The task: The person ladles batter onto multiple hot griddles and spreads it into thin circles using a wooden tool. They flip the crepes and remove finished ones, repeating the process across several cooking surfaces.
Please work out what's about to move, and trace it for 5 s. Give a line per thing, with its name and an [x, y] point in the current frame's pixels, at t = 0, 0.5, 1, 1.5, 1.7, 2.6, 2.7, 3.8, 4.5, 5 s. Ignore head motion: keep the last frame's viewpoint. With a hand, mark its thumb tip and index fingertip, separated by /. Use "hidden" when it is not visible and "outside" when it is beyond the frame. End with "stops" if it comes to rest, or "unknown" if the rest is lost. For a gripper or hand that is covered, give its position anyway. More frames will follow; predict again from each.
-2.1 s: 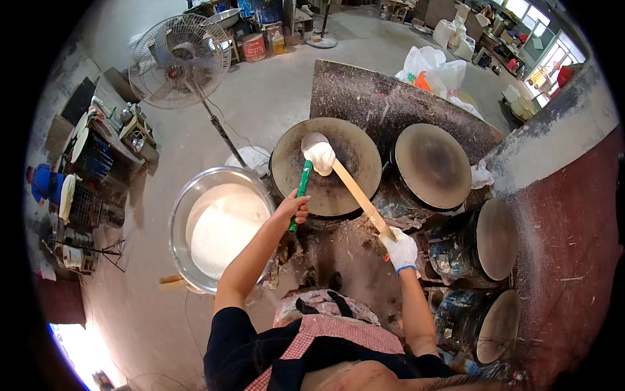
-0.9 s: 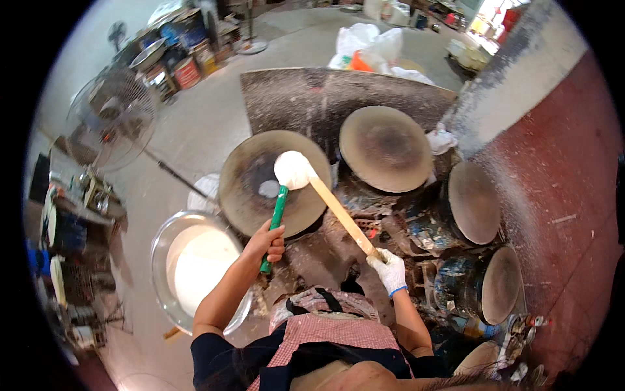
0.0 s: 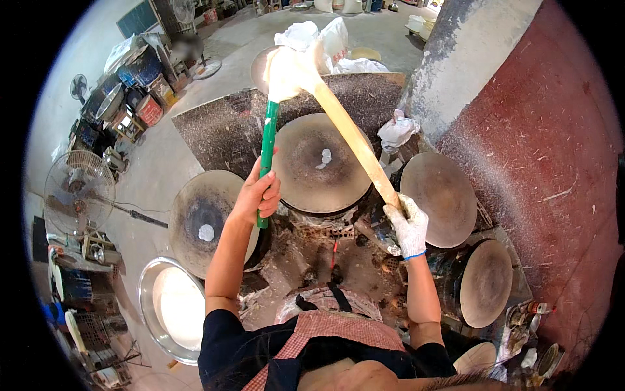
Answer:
metal ladle with green handle: [270, 131] [346, 187] [432, 202] [453, 171] [446, 205] [512, 270] [521, 268] [495, 378] outside outside
long wooden spreader stick: [357, 143] [393, 217] [456, 232] [476, 214] [450, 237] [502, 310] [506, 309] outside outside outside
left hand: [273, 170]/[279, 151] [337, 213]/[343, 200] [426, 219]/[427, 215] [444, 199]/[448, 187] [437, 218]/[439, 215] [499, 284]/[503, 278] [505, 284]/[510, 276] [481, 382]/[486, 379] outside outside
right hand: [387, 209]/[394, 199] [398, 270]/[404, 264] [452, 272]/[455, 269] [464, 268]/[470, 263] [439, 280]/[444, 277] [472, 348]/[476, 347] [475, 347]/[479, 345] outside outside outside

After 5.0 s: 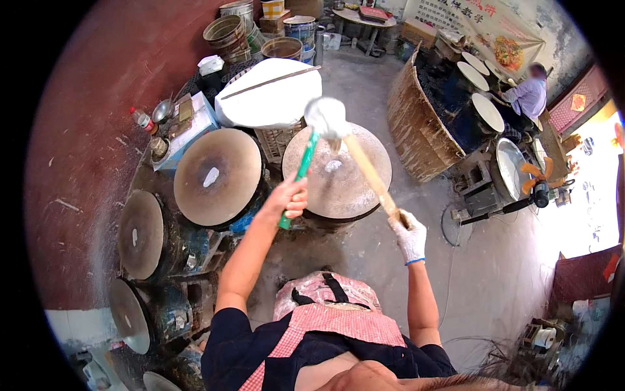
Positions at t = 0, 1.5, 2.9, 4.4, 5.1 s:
metal ladle with green handle: [307, 158] [165, 336] outside outside outside
long wooden spreader stick: [369, 172] [178, 279] [152, 370] outside outside
left hand: [306, 180]/[311, 173] [177, 341]/[174, 333] outside outside outside
right hand: [392, 222]/[397, 213] [204, 264]/[202, 259] [165, 354]/[155, 351] [178, 381]/[174, 378] [178, 384]/[176, 382]

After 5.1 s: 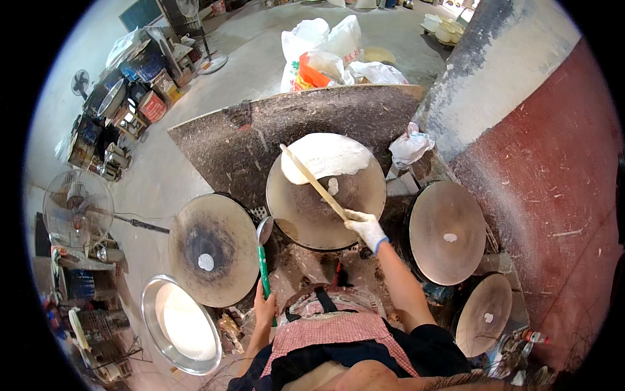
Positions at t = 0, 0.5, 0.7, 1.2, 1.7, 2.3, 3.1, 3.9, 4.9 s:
metal ladle with green handle: [264, 266] [267, 274] [270, 275] [269, 284] [273, 294] [274, 302] [270, 308] [245, 323] [254, 309]
long wooden spreader stick: [316, 185] [346, 161] [313, 183] [315, 192] [334, 188] [301, 176] [370, 225] [317, 236] [360, 223]
left hand: [274, 295]/[262, 277] [281, 303]/[267, 285] [284, 303]/[270, 286] [286, 312]/[270, 297] [291, 319]/[274, 307] [294, 327]/[277, 314] [285, 337]/[271, 322] [254, 349]/[243, 329] [266, 336]/[254, 316]
right hand: [347, 225]/[347, 214] [372, 203]/[370, 194] [354, 214]/[350, 204] [365, 209]/[357, 201] [371, 195]/[363, 188] [355, 181]/[346, 175] [425, 230]/[414, 223] [329, 277]/[335, 268] [373, 266]/[377, 258]

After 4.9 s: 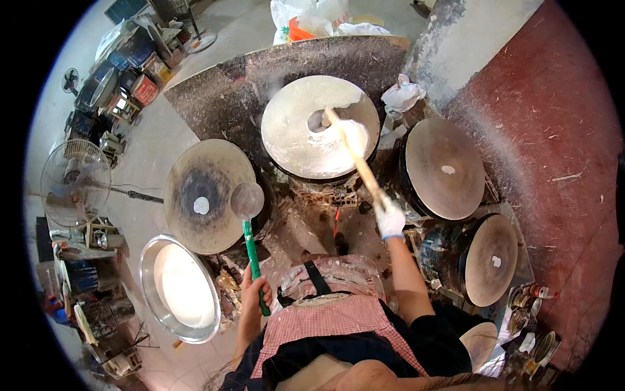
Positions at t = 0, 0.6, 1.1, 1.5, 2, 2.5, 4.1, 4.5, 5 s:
metal ladle with green handle: [251, 249] [260, 242] [255, 245] [255, 239] [270, 177] [278, 190] [401, 258] [420, 295] [382, 335]
long wooden spreader stick: [356, 158] [357, 110] [352, 138] [366, 115] [342, 147] [325, 164] [456, 289] [432, 344] [417, 312]
left hand: [263, 278]/[251, 260] [273, 270]/[260, 253] [269, 270]/[257, 255] [269, 264]/[258, 250] [282, 192]/[273, 182] [282, 206]/[287, 199] [384, 262]/[392, 267] [411, 291]/[412, 299] [369, 345]/[378, 345]
right hand: [373, 202]/[376, 194] [374, 145]/[377, 138] [361, 182]/[364, 173] [381, 154]/[383, 147] [370, 183]/[378, 181] [355, 212]/[360, 198] [422, 322]/[425, 322] [396, 356]/[397, 357] [394, 353]/[398, 349]

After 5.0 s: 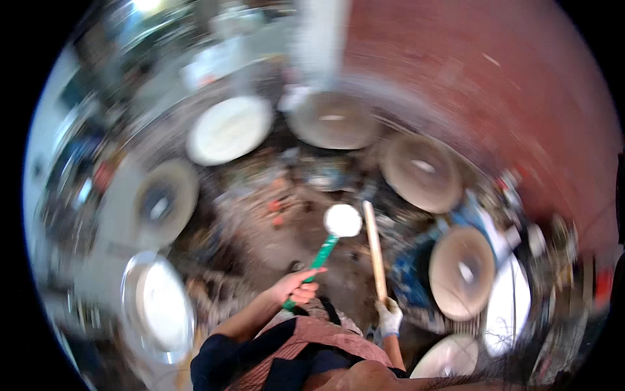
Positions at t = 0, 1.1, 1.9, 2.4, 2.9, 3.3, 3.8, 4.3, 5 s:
metal ladle with green handle: [321, 256] [178, 330] hidden [106, 309] [129, 274] [142, 229] [152, 200] [127, 220] [164, 285]
long wooden spreader stick: [375, 252] [182, 302] [58, 232] [137, 270] [168, 247] [218, 204] [188, 186] [185, 179] [181, 172]
left hand: [312, 270]/[325, 271] [184, 332]/[185, 334] unknown
right hand: [377, 303]/[381, 300] [197, 299]/[200, 291] [103, 253]/[97, 239] [180, 286]/[180, 276] [208, 273]/[212, 265] [263, 222]/[268, 213] [217, 198]/[215, 191] [205, 201]/[204, 193] [200, 198]/[200, 192]

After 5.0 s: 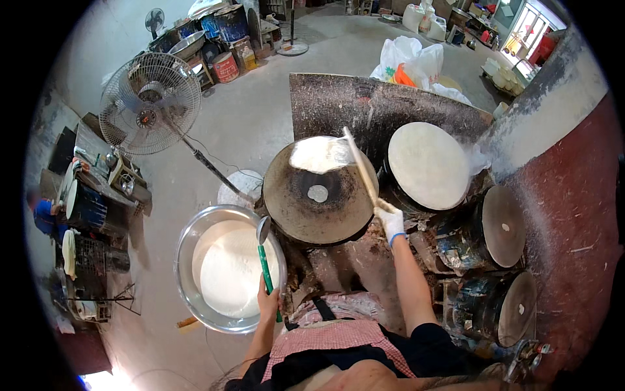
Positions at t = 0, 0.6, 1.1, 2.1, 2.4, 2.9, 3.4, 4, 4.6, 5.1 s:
metal ladle with green handle: [265, 266] [272, 272] [273, 284] [269, 302] [271, 305] [275, 315] [269, 318] [249, 321] [258, 317] [266, 305]
long wooden spreader stick: [362, 168] [313, 188] [337, 168] [299, 183] [328, 193] [324, 206] [357, 226] [329, 236] [316, 231] [356, 232]
left hand: [278, 291]/[263, 272] [288, 295]/[269, 279] [294, 304]/[274, 293] [295, 321]/[273, 312] [297, 322]/[275, 315] [303, 329]/[280, 323] [291, 336]/[270, 325] [268, 343]/[249, 327] [274, 337]/[259, 322] [283, 327]/[265, 313]
right hand: [367, 213]/[369, 204] [352, 210]/[349, 200] [360, 194]/[355, 186] [350, 187]/[341, 182] [366, 190]/[357, 185] [369, 189]/[360, 185] [417, 222]/[408, 215] [357, 277]/[361, 272] [354, 262]/[357, 251] [380, 258]/[382, 249]

